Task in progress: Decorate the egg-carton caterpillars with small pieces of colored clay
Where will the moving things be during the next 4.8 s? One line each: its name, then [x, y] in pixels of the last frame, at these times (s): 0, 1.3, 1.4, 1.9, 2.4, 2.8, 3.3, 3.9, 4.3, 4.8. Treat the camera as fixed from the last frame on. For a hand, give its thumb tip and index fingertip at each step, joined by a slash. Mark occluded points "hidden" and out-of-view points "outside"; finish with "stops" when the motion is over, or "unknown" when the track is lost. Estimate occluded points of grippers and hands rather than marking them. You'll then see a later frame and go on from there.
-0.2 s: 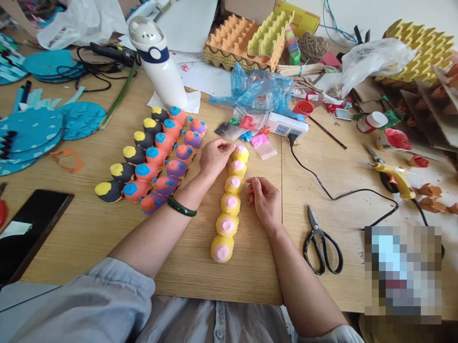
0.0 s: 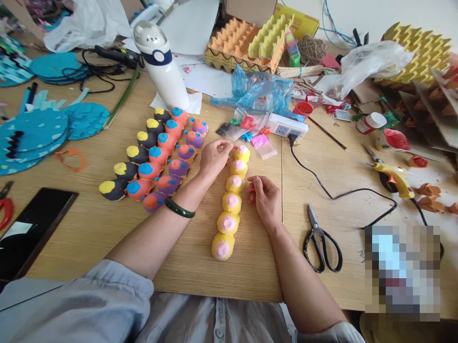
small piece of red clay: hidden [240, 187] [239, 186] [237, 189] [239, 189] [239, 187] [249, 194] [239, 185] stops
left hand: [231, 144]/[232, 145] [236, 187]/[244, 184] [236, 187]/[243, 176] [239, 190]/[244, 183] [239, 190]/[243, 186] [235, 188]/[238, 190] [235, 184]/[236, 178] [238, 188]/[242, 185] [239, 187]/[242, 183] [237, 186]/[241, 187]
right hand: [253, 174]/[247, 182] [241, 186]/[240, 187] [242, 184]/[240, 189] [241, 185]/[238, 194] [241, 185]/[239, 197] [238, 187]/[237, 199] [247, 181]/[242, 186] [241, 182]/[241, 194] [239, 183]/[240, 190] [234, 185]/[237, 192]

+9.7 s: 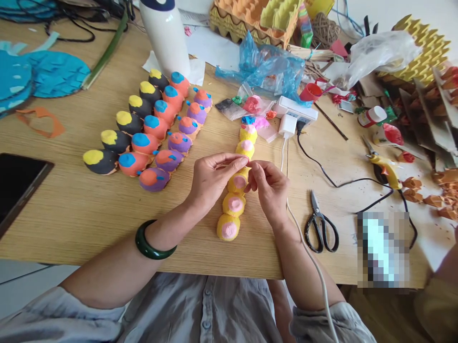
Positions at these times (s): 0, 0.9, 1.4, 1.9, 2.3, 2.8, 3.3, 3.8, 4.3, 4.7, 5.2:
yellow egg-carton caterpillar with pink spots: [238, 184] [238, 184] [238, 184] [238, 184] [238, 184] [234, 193] [229, 194] stops
small piece of red clay: [249, 163] [249, 163] [249, 167] [249, 167] [248, 163] [238, 152] [237, 151] [245, 160] [248, 161] [247, 160] [251, 164]
left hand: [251, 158]/[248, 158] [250, 156]/[251, 163] [252, 161]/[249, 162] [250, 162]/[251, 162] [248, 155]/[248, 157] [237, 145]/[238, 152] [240, 144]/[240, 153] [243, 153]/[247, 161] [245, 159]/[246, 172] [243, 158]/[251, 161] [249, 167]/[253, 167]
right hand: [252, 162]/[246, 170] [253, 162]/[248, 168] [250, 163]/[246, 171] [252, 160]/[246, 172] [255, 160]/[245, 168] [255, 157]/[249, 174] [257, 158]/[250, 165] [256, 162]/[250, 159] [249, 167]/[244, 162] [253, 162]/[253, 164] [253, 162]/[253, 165]

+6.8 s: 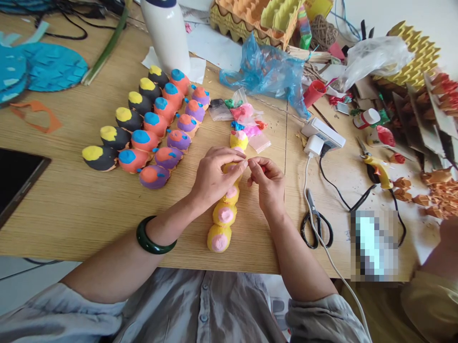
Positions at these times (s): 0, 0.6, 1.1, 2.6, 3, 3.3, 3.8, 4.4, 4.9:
yellow egg-carton caterpillar with pink spots: [229, 194] [230, 191] [230, 189] [230, 185] stops
white charging cable: [321, 240] [321, 240] [321, 240] [321, 240] [321, 240] [321, 240] [321, 240] [369, 311] outside
left hand: [245, 160]/[248, 163] [231, 156]/[236, 141] [236, 157]/[240, 147] [253, 125]/[266, 118] [271, 61]/[277, 70] [242, 82]/[254, 83] [286, 195]/[301, 206] [359, 307]/[347, 304] outside/[450, 247]
right hand: [248, 160]/[249, 163] [256, 146]/[256, 155] [254, 132]/[253, 141] [254, 138]/[255, 146] [258, 136]/[260, 147] [258, 135]/[259, 146] [253, 138]/[248, 145] stops

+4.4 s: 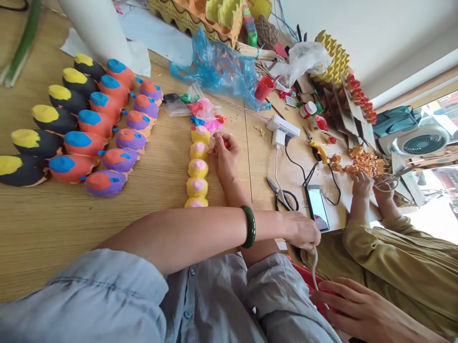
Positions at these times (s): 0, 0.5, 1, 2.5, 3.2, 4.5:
yellow egg-carton caterpillar with pink spots: [198, 171] [198, 171] [198, 171] [198, 171] [200, 182] [200, 185]
white charging cable: [315, 250] [367, 180] [305, 47] [147, 199] stops
left hand: [310, 250]/[303, 251] [365, 187]/[352, 192] outside/[327, 35] [194, 148]/[196, 140] [200, 148]/[202, 140] [201, 149]/[202, 142]
right hand: [215, 129]/[214, 136] [214, 130]/[214, 137] [212, 133]/[211, 139] [207, 130]/[211, 138] [209, 134]/[210, 143] [212, 139]/[205, 139]

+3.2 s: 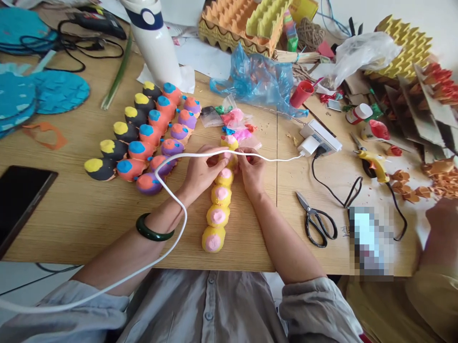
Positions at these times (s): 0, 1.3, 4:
white charging cable: [179, 202] [179, 202] [173, 74]
left hand: [227, 159]/[229, 150] [228, 160]/[229, 153] [179, 53]/[179, 59]
right hand: [236, 145]/[237, 154] [239, 150]/[233, 150] [242, 156]/[234, 154]

